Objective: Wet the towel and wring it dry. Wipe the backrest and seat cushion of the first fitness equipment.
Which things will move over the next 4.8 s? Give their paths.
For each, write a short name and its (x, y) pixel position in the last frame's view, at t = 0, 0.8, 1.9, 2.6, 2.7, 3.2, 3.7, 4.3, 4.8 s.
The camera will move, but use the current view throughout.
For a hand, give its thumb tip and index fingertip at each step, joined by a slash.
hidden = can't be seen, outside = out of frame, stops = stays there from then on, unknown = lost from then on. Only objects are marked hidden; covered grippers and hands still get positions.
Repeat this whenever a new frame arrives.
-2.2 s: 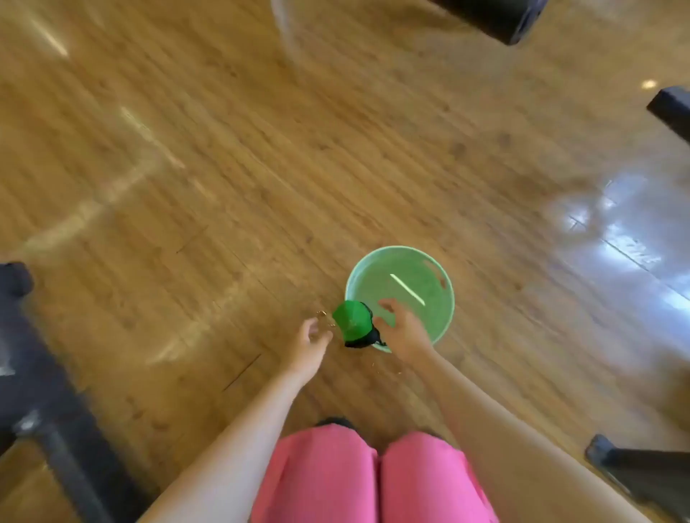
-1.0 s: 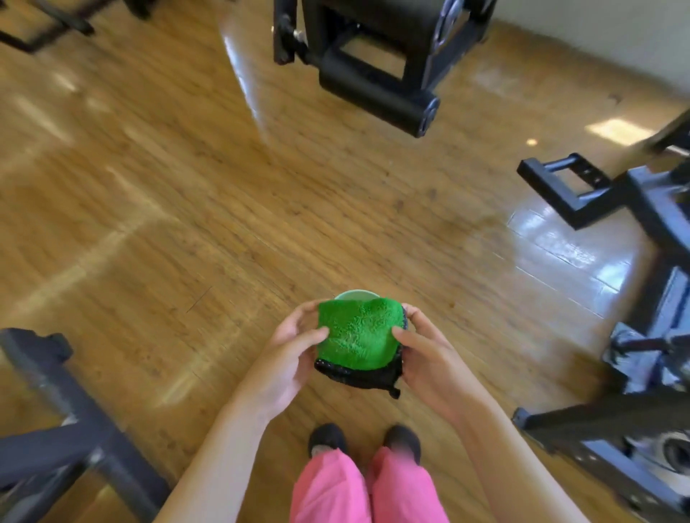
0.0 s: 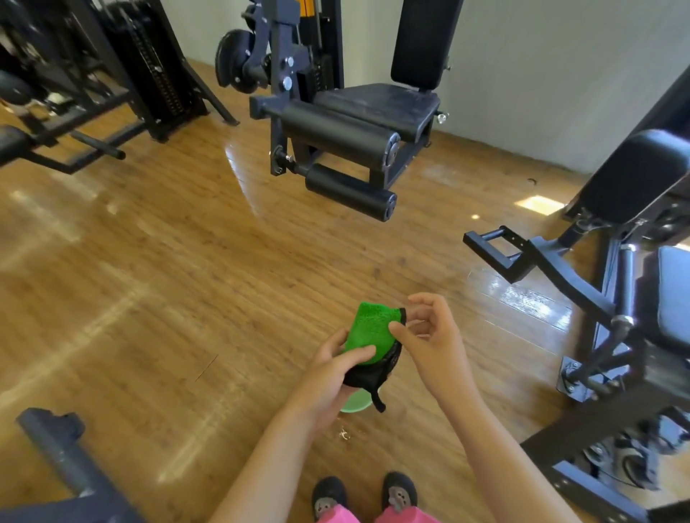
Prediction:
green and black towel: (372, 345) (376, 339) (403, 296) (532, 259) (546, 249) (516, 161) (489, 74) (504, 13) outside
left hand: (374, 352)/(375, 333) (364, 352)/(360, 307) (363, 311)/(360, 296) (451, 254)/(432, 228) (468, 245)/(449, 221) (468, 151)/(455, 138) (458, 78)/(451, 71) (471, 17)/(464, 14) outside
right hand: (391, 324)/(404, 304) (360, 363)/(377, 329) (410, 273)/(399, 293) (521, 255)/(528, 258) (534, 244)/(540, 248) (508, 156)/(513, 158) (487, 69)/(488, 69) (502, 5)/(500, 12) outside

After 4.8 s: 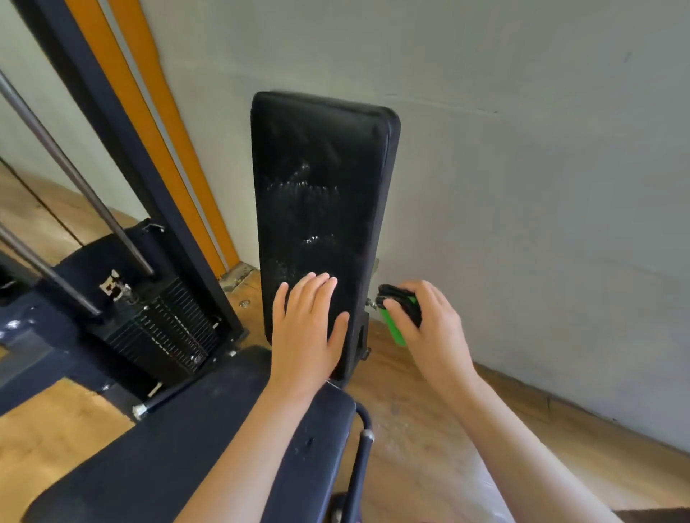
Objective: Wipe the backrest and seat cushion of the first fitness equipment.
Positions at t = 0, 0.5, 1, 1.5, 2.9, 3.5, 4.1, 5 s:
green and black towel: (398, 310) (408, 117) (358, 96) (359, 93) (363, 97) (403, 145) (401, 163) (376, 283)
left hand: (341, 309)/(331, 279) (351, 131)/(333, 109) (340, 105)/(330, 88) (323, 101)/(273, 77) (323, 97)/(323, 88) (373, 92)/(369, 108) (375, 93)/(371, 106) (398, 103)/(377, 111)
right hand: (385, 302)/(392, 288) (393, 110)/(395, 101) (341, 99)/(338, 96) (349, 92)/(340, 96) (352, 100)/(342, 95) (398, 142)/(403, 131) (403, 155)/(406, 151) (376, 275)/(380, 275)

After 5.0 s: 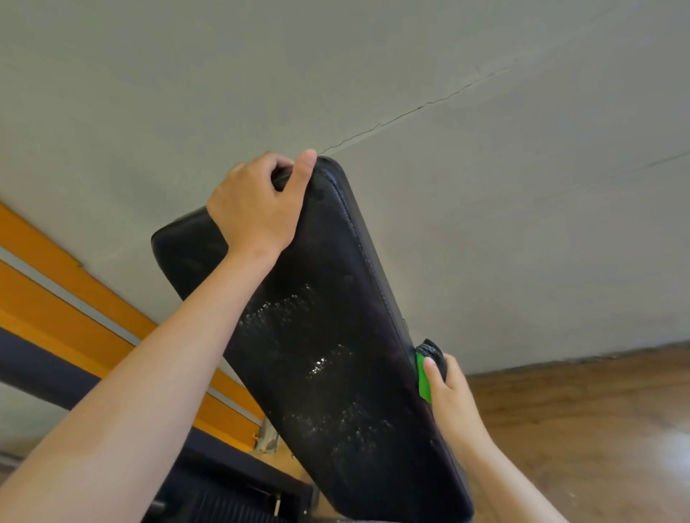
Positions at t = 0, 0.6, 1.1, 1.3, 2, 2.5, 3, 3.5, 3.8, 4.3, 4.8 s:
green and black towel: (429, 368) (409, 319) (451, 425) (444, 413) (477, 487) (483, 509) (451, 436) (402, 417) (301, 409) (170, 373) (136, 231)
left hand: (309, 145)/(294, 173) (359, 210)/(321, 158) (420, 344)/(386, 319) (425, 354)/(392, 333) (445, 347)/(398, 332) (449, 349)/(400, 333) (436, 350)/(395, 338) (405, 455)/(401, 417) (326, 437)/(292, 370) (169, 367)/(161, 351) (126, 224)/(128, 217)
right hand: (423, 359)/(426, 352) (405, 310)/(400, 303) (443, 414)/(437, 408) (439, 401)/(433, 398) (471, 480)/(467, 477) (479, 501)/(479, 495) (444, 428)/(440, 419) (397, 412)/(409, 386) (294, 406)/(308, 382) (175, 362)/(156, 355) (176, 241)/(207, 204)

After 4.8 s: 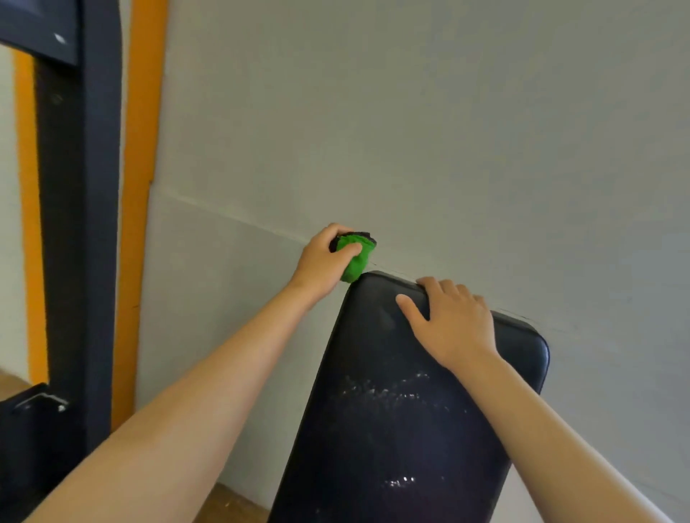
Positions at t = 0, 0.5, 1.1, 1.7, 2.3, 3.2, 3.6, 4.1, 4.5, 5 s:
green and black towel: (355, 253) (328, 319) (316, 354) (316, 344) (292, 412) (266, 484) outside outside outside (286, 481)
left hand: (358, 245)/(358, 240) (337, 310)/(346, 316) (325, 347)/(332, 358) (326, 336)/(329, 344) (303, 399)/(308, 405) (274, 472)/(283, 478) outside outside outside (290, 466)/(293, 462)
right hand: (401, 295)/(420, 281) (401, 295)/(420, 284) (408, 296)/(425, 281) (469, 438)/(527, 413) (461, 473)/(516, 457) (462, 472)/(513, 457) (464, 473)/(512, 458) (468, 475)/(517, 463) (465, 472)/(515, 458) (469, 497)/(509, 469)

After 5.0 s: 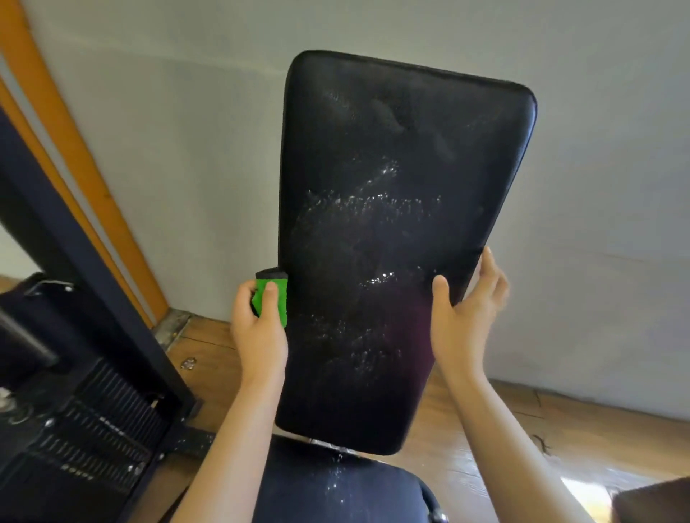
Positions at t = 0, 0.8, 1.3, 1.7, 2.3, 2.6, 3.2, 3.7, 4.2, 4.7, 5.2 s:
green and black towel: (271, 297) (384, 279) (439, 213) (524, 94) (498, 72) (413, 149) (390, 143) (340, 148) (352, 55) (296, 169) (281, 63)
left hand: (270, 284)/(275, 282) (364, 290)/(378, 268) (312, 204)/(316, 189) (280, 152)/(295, 155) (282, 151)/(290, 156) (284, 173)/(307, 185) (283, 220)/(301, 221) (280, 220)/(297, 231) (280, 222)/(298, 235) (282, 247)/(302, 251) (280, 243)/(299, 248)
right hand: (442, 277)/(483, 247) (356, 279)/(381, 250) (431, 203)/(444, 181) (519, 79)/(536, 59) (488, 71)/(504, 44) (404, 166)/(411, 127) (389, 141)/(395, 120) (334, 156)/(340, 137) (343, 29)/(352, 23) (301, 178)/(295, 152) (278, 63)/(282, 47)

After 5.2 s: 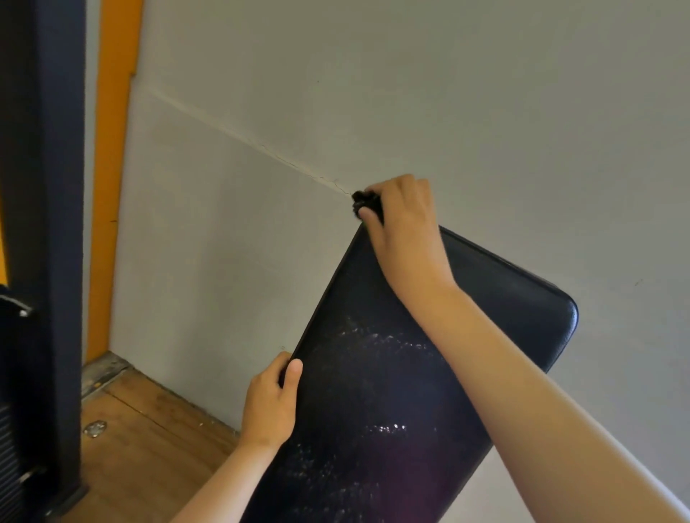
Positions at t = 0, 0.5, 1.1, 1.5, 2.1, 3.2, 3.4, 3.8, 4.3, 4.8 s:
green and black towel: (369, 206) (309, 331) (333, 369) (465, 304) (420, 377) (527, 368) (513, 393) (449, 512) (484, 420) (351, 481)
left hand: (297, 355)/(306, 358) (297, 359)/(308, 372) (295, 361)/(301, 373) (292, 364)/(299, 381) (295, 363)/(300, 377) (302, 364)/(293, 359) (300, 367)/(296, 361) (302, 365)/(297, 368) (299, 363)/(297, 373) (300, 366)/(293, 383)
right hand: (367, 206)/(374, 195) (317, 344)/(317, 314) (338, 387)/(342, 352) (470, 300)/(480, 280) (422, 378)/(433, 355) (535, 368)/(541, 348) (516, 400)/(524, 376) (446, 518)/(454, 488) (478, 420)/(495, 400) (349, 504)/(360, 466)

